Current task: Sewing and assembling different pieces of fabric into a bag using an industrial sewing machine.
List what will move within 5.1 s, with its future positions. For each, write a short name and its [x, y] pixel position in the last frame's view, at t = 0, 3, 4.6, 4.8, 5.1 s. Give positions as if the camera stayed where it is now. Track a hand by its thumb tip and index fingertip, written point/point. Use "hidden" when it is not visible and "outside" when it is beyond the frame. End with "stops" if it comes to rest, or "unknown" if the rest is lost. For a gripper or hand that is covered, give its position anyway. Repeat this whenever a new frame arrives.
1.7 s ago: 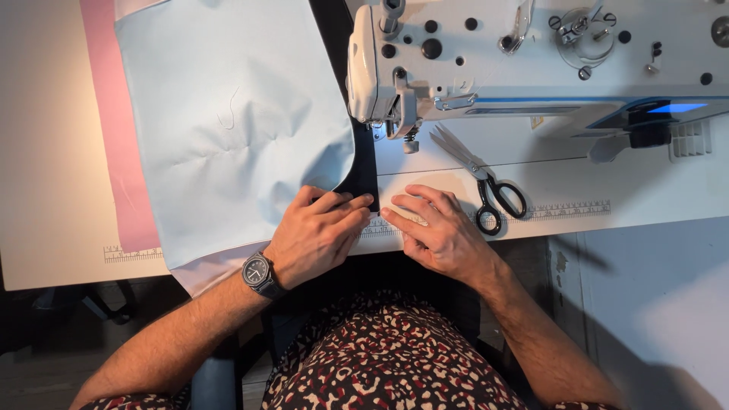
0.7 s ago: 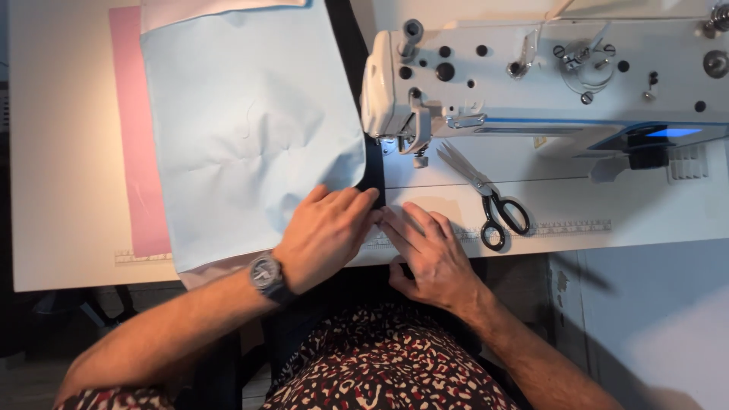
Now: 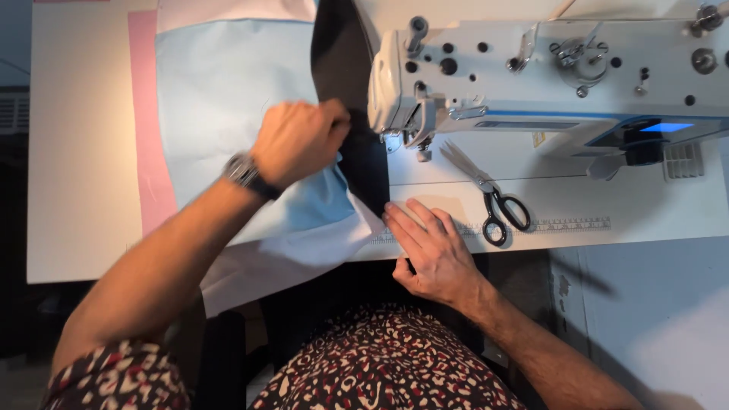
light blue, pink, white and black fabric bag: [256, 142] [257, 101] [252, 68] [249, 80] [253, 76]
left hand: [344, 140]/[340, 130] outside unknown
right hand: [403, 261]/[388, 220] [397, 235]/[389, 201] [401, 194]/[403, 171] [398, 200]/[399, 174] [400, 200]/[384, 157]

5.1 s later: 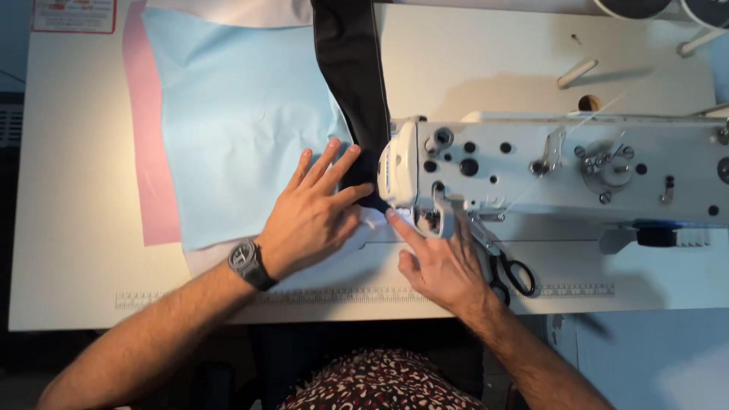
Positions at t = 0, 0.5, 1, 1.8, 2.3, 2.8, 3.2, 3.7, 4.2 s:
light blue, pink, white and black fabric bag: [253, 128] [235, 135] [236, 143] [232, 152] [238, 141] [239, 147] [222, 165] [230, 151] [244, 149]
left hand: [354, 215]/[366, 181] [362, 222]/[359, 181] [359, 225]/[361, 174] [370, 238]/[356, 179] [351, 248]/[352, 227] [354, 237]/[354, 217] [362, 241]/[358, 224] [260, 215]/[195, 160] [279, 224]/[233, 163]
right hand: [405, 257]/[390, 212] [402, 255]/[385, 212] [402, 256]/[389, 212] [555, 284]/[556, 267] [395, 241]/[395, 212] [402, 236]/[389, 205] [403, 234]/[386, 207] [406, 238]/[387, 213] [405, 234]/[394, 212]

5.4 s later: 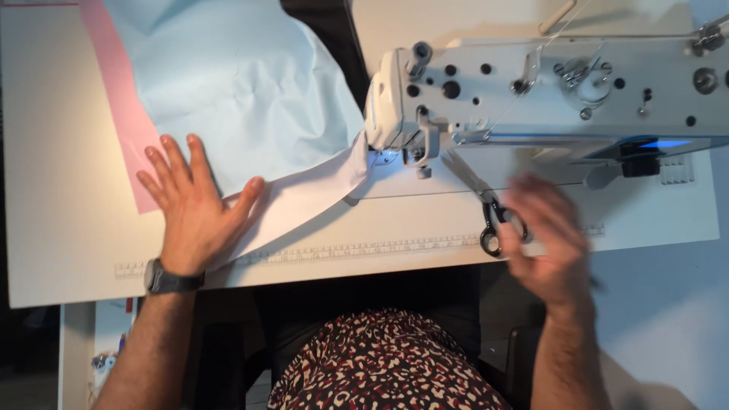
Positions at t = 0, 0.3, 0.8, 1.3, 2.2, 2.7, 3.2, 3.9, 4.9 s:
light blue, pink, white and black fabric bag: [233, 97] [249, 100] [246, 103] [245, 97] [250, 90] [251, 92] [251, 93] [250, 92] [234, 156]
left hand: [261, 188]/[187, 140] [269, 187]/[191, 135] [270, 182]/[188, 130] [270, 181]/[189, 128] [272, 182]/[194, 128] [272, 182]/[194, 128] [273, 181]/[194, 126] [273, 183]/[194, 127] [263, 237]/[197, 203]
right hand: [503, 222]/[506, 196] [584, 213]/[599, 191] [569, 219]/[601, 194] [579, 212]/[576, 198] [570, 214]/[597, 195] [573, 212]/[574, 200] [566, 214]/[584, 197] [563, 216]/[585, 196] [352, 244]/[337, 225]

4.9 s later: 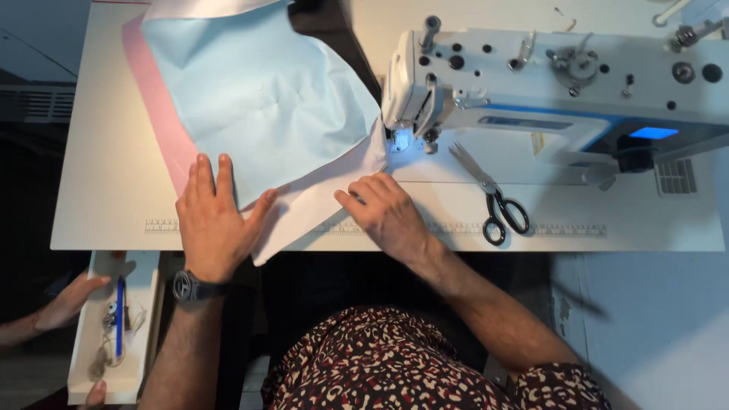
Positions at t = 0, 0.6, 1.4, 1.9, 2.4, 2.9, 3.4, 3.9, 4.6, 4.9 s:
light blue, pink, white and black fabric bag: [260, 116] [269, 208] [251, 203] [262, 252] [296, 282] [292, 231] [288, 213] [276, 214] [259, 203] [254, 208]
left hand: [273, 196]/[220, 157] [348, 293]/[317, 253] [267, 309]/[250, 311] [321, 323]/[347, 297] [404, 237]/[406, 223] [360, 148]/[366, 143] [407, 170]/[388, 137] [380, 165]/[378, 155] [374, 156]/[365, 151] [359, 134]/[366, 130]
right hand: [354, 213]/[341, 192] [437, 239]/[441, 230] [384, 242]/[371, 242] [421, 221]/[405, 213] [417, 244]/[399, 235] [427, 246]/[423, 260] [414, 231]/[424, 248] [405, 144]/[411, 160] [403, 144]/[406, 149] [399, 146]/[398, 156]

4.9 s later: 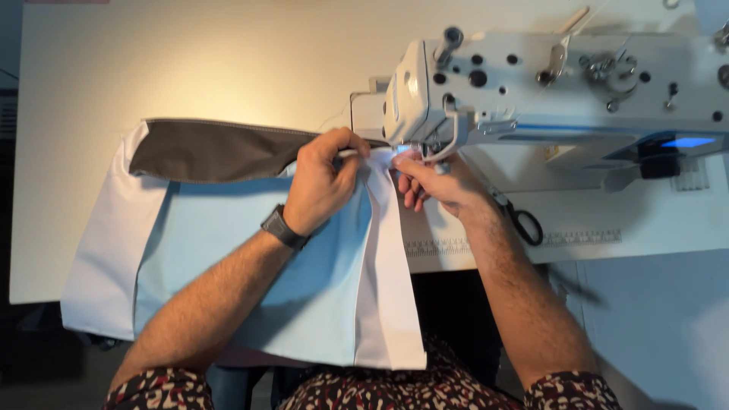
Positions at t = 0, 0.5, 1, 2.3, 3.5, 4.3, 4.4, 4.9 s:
light blue, pink, white and black fabric bag: [251, 245] [260, 254] [241, 246] [242, 238] [274, 255] [280, 259] stops
left hand: [354, 155]/[361, 150] [378, 191]/[380, 175] [344, 222]/[388, 180] [340, 308]/[359, 298] [378, 229]/[400, 175] [381, 203]/[400, 178] [393, 202]/[400, 179] [391, 196]/[404, 179]
right hand: [398, 159]/[398, 169] [390, 170]/[398, 176] [394, 177]/[410, 171] [401, 270]/[412, 287] [394, 295]/[386, 301] [397, 300]/[393, 311] stops

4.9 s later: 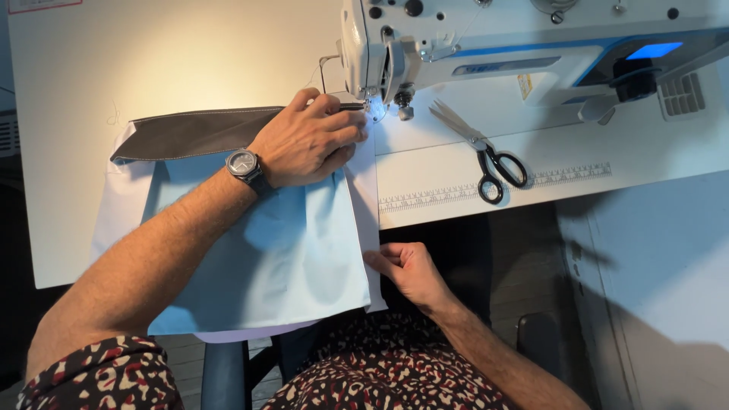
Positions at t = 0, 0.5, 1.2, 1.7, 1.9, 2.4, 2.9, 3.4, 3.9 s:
light blue, pink, white and black fabric bag: [245, 222] [243, 225] [242, 229] [240, 225] [242, 228] [240, 229] [232, 229] [227, 224] [224, 232]
right hand: [367, 256]/[365, 266] [371, 265]/[372, 271] [380, 260]/[372, 261] [378, 259]/[372, 260] [379, 260]/[373, 259] [450, 215]/[447, 212] [538, 145]/[549, 142] [527, 134]/[546, 139] [536, 115]/[547, 130]

